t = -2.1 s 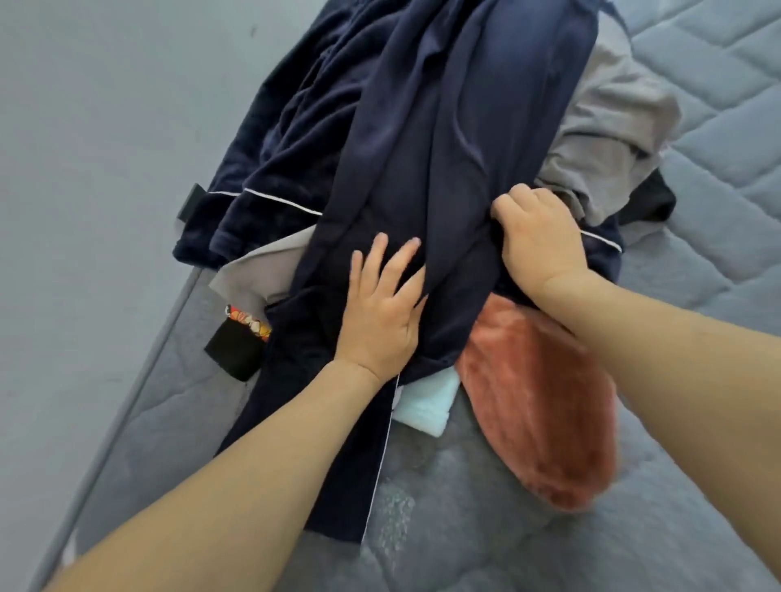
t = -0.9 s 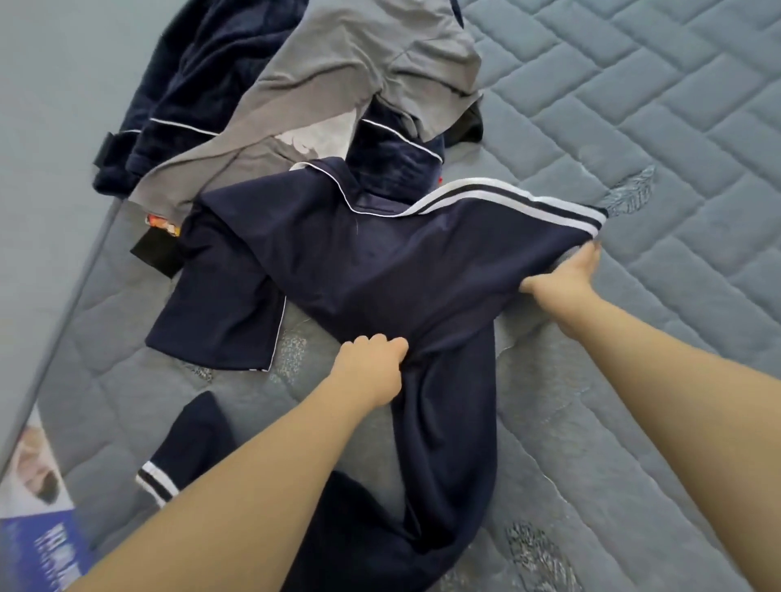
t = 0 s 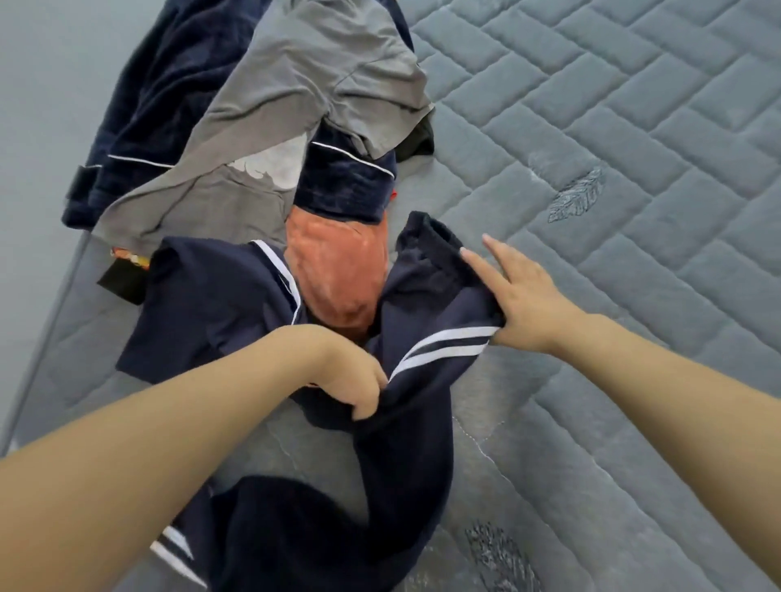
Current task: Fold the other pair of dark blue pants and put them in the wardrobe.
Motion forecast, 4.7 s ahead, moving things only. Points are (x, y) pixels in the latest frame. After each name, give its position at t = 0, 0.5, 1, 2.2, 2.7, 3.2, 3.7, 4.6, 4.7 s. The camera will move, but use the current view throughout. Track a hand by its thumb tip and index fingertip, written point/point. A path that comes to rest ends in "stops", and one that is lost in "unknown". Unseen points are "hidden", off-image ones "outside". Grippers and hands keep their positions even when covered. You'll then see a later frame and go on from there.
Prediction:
dark blue pants with white stripes: (390, 415) (353, 416) (445, 458) outside outside outside outside outside outside
left hand: (362, 406)/(372, 410) (323, 437)/(329, 430) (596, 459)/(586, 474) (610, 419)/(612, 421) outside outside (686, 478)/(665, 471) (513, 500)/(505, 497) (449, 529)/(426, 507)
right hand: (475, 338)/(463, 256) (452, 338)/(441, 334) outside/(773, 364) outside outside outside outside (709, 486)/(691, 478) (720, 487)/(699, 472)

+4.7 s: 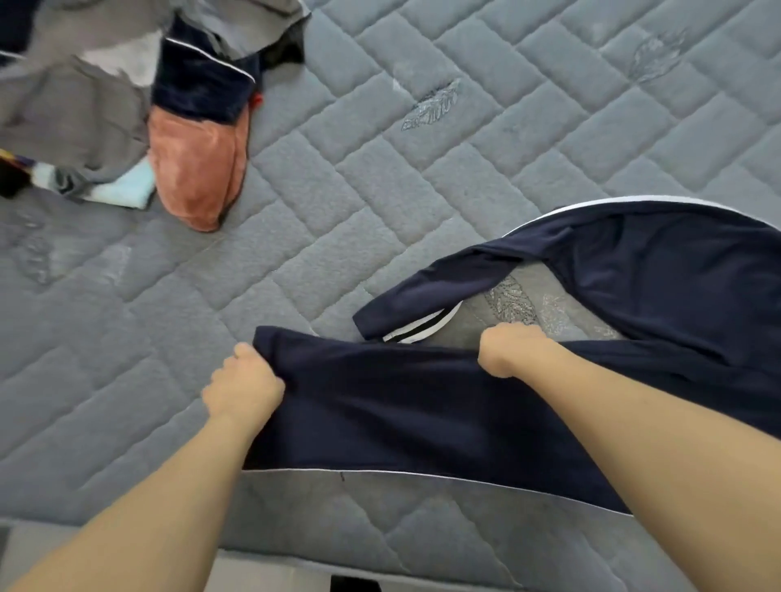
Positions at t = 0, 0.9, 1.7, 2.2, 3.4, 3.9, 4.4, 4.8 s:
dark blue pants with white stripes: (622, 366) (545, 362) (579, 336) (556, 352) (622, 358) (679, 349) (666, 363) (614, 386)
left hand: (260, 380)/(246, 365) (346, 266)/(339, 236) (318, 159)/(316, 166) (368, 258)/(377, 237) (688, 268)/(679, 234) (691, 196)/(696, 187) (714, 453)/(745, 441) (678, 465)/(693, 452)
right hand: (495, 350)/(493, 346) (516, 250)/(510, 243) (551, 163)/(554, 172) (533, 292)/(534, 268) outside outside outside outside

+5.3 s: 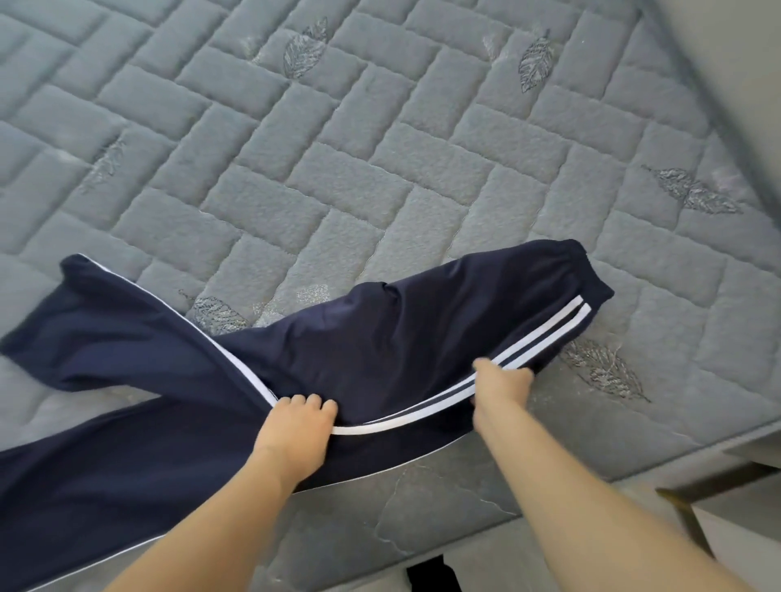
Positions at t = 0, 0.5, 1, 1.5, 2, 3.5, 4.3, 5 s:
dark blue pants with white stripes: (311, 372) (297, 399) (302, 400) (233, 409) (155, 480) (262, 418) (313, 409) (318, 398)
left hand: (322, 422)/(329, 407) (178, 493)/(189, 476) (84, 503)/(99, 491) outside outside (119, 412)/(118, 396) (215, 367)/(226, 359) (232, 367)/(224, 361)
right hand: (479, 365)/(499, 366) (441, 375)/(483, 350) (297, 477)/(299, 459) (120, 426)/(127, 400) (89, 460)/(105, 456) (264, 344)/(269, 339) (356, 348)/(365, 331) (342, 348)/(363, 333)

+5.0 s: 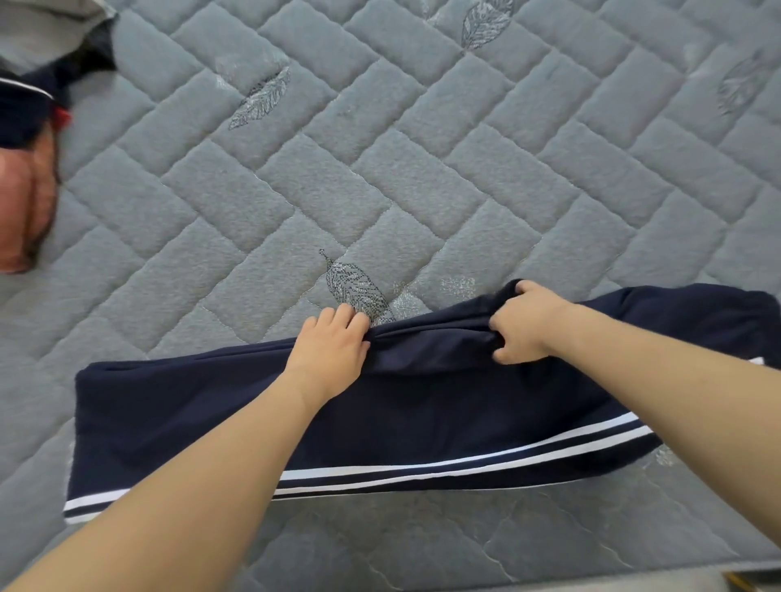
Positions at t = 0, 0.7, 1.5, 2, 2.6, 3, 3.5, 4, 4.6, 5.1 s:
dark blue pants with white stripes: (451, 397) (444, 391) (453, 376) (350, 402) (320, 415) (436, 400) (605, 393) (634, 387) (593, 374) (578, 375)
left hand: (362, 341)/(354, 334) (333, 346)/(336, 342) (236, 359)/(238, 333) (111, 364)/(102, 370) (106, 361)/(71, 394) (227, 320)/(239, 322) (695, 252)/(675, 270) (666, 297)/(655, 290) (524, 307)/(512, 301) (463, 306)/(441, 310)
right hand: (489, 351)/(506, 339) (526, 284)/(516, 282) (355, 373)/(376, 319) (174, 490)/(175, 467) (129, 482)/(126, 470) (318, 424)/(313, 407) (686, 390)/(661, 370) (764, 383)/(740, 390) (568, 434)/(565, 437) (492, 457)/(478, 459)

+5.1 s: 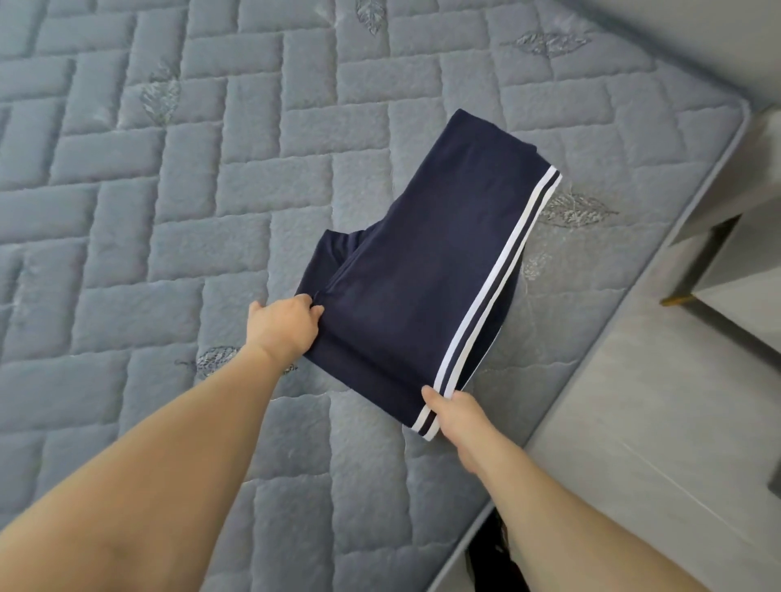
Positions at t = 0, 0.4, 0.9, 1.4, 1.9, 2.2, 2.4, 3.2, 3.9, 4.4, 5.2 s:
dark blue pants with white stripes: (427, 275) (423, 272) (408, 325) (419, 299) (428, 306) (488, 295) (643, 274) hidden hidden hidden hidden
left hand: (314, 301)/(304, 318) (304, 382)/(323, 337) (306, 370)/(306, 377) (383, 201)/(366, 183) (409, 270)/(396, 269) (480, 245)/(448, 245) (711, 156)/(611, 174) unknown
right hand: (424, 382)/(424, 393) (395, 442)/(419, 400) (450, 434)/(452, 436) (522, 248)/(544, 227) (455, 315)/(460, 321) (550, 299)/(545, 303) outside unknown

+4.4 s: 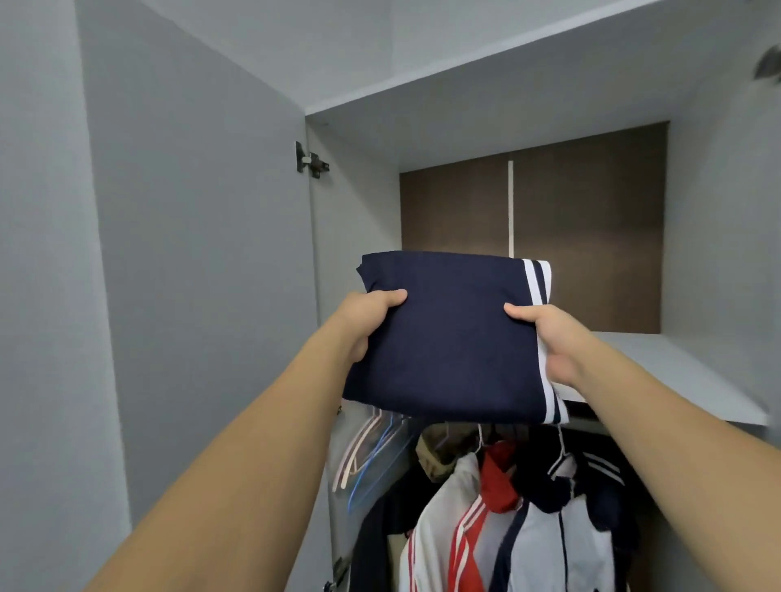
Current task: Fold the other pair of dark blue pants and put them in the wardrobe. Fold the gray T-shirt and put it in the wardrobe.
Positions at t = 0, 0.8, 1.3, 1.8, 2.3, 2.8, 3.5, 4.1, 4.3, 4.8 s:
dark blue pants with white stripes: (454, 338) (611, 344) (603, 355) (606, 342) (608, 336) (608, 336) (581, 325) (581, 325) (581, 325) hidden
left hand: (410, 294)/(401, 301) (560, 318)/(536, 311) (584, 343)/(579, 335) (592, 336)/(583, 329) (597, 334)/(586, 326) (594, 333)/(587, 327) (581, 290)/(575, 278) (650, 255)/(651, 212) outside unknown
right hand: (501, 309)/(491, 310) (652, 324)/(666, 329) (630, 338)/(653, 338) (630, 329)/(637, 320) (632, 326)/(639, 317) (630, 323)/(641, 321) (650, 312)/(658, 298) (765, 276)/outside unknown

